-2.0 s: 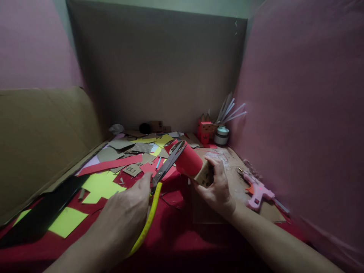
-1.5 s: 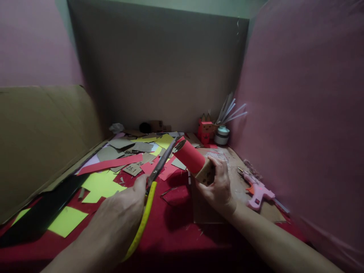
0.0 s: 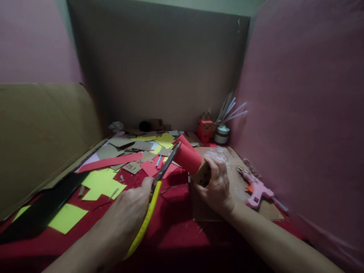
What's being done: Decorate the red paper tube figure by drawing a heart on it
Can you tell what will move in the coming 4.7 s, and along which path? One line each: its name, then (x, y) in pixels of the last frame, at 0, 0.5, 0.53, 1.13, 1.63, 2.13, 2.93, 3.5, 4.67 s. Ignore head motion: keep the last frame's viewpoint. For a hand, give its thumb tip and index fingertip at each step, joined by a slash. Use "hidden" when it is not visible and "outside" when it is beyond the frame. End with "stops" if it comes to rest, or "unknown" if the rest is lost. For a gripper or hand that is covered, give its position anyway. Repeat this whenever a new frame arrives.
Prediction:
scissors with red and yellow handles: (156, 184) (136, 173) (136, 174) (134, 183) stops
red paper tube figure with yellow-topped cardboard head: (192, 161) (193, 158) (193, 158) (187, 157) (183, 168) (195, 151) (208, 152) stops
left hand: (145, 203)/(153, 197) (129, 188)/(135, 182) (128, 186)/(132, 186) (131, 182)/(127, 191) (151, 182)/(154, 155) (182, 160)/(179, 152) (201, 159)/(201, 149) (199, 162)/(201, 150) (205, 156)/(204, 154)
right hand: (195, 174)/(203, 155) (197, 169)/(206, 152) (197, 169)/(206, 151) (201, 168)/(205, 149) (205, 159)/(199, 158) (224, 139)/(208, 148) (220, 165)/(224, 152) (211, 170)/(220, 151) (204, 174)/(206, 165)

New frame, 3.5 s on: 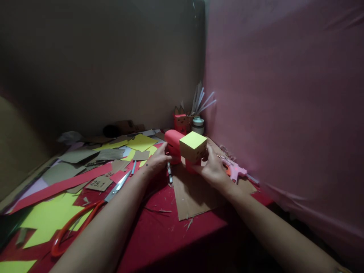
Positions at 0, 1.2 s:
left hand: (178, 159)/(178, 147) (184, 152)/(183, 150)
right hand: (191, 165)/(197, 144) (185, 171)/(186, 160)

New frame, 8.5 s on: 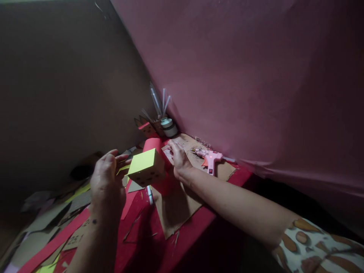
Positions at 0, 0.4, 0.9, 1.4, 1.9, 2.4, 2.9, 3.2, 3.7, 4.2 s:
left hand: (114, 154)/(119, 152) (116, 159)/(118, 160) (140, 186)/(140, 175) (146, 187)/(151, 176) (150, 190)/(156, 177) (153, 188)/(159, 181) (160, 190)/(163, 181) (164, 190)/(162, 176) (170, 188)/(163, 175) (169, 188)/(163, 179)
right hand: (168, 138)/(163, 143) (171, 137)/(167, 141) (168, 142)/(167, 147) (166, 144)/(165, 146) (164, 146)/(162, 145) (163, 145)/(163, 141) (166, 145)/(165, 148) (165, 146)/(164, 148) (162, 147)/(163, 150) (158, 152)/(162, 156)

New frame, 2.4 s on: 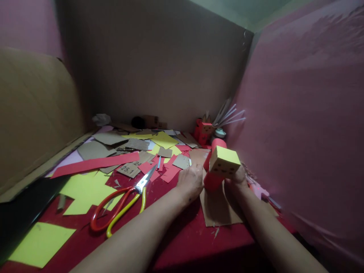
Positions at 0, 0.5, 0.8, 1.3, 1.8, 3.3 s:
left hand: (198, 175)/(201, 173) (202, 180)/(204, 175) (206, 183)/(205, 171) (210, 185)/(207, 171) (209, 184)/(205, 173) (190, 176)/(187, 167)
right hand: (227, 149)/(224, 146) (230, 152)/(225, 152) (229, 151)/(223, 151) (227, 150)/(222, 153) (225, 152)/(223, 156) (232, 151)/(229, 153)

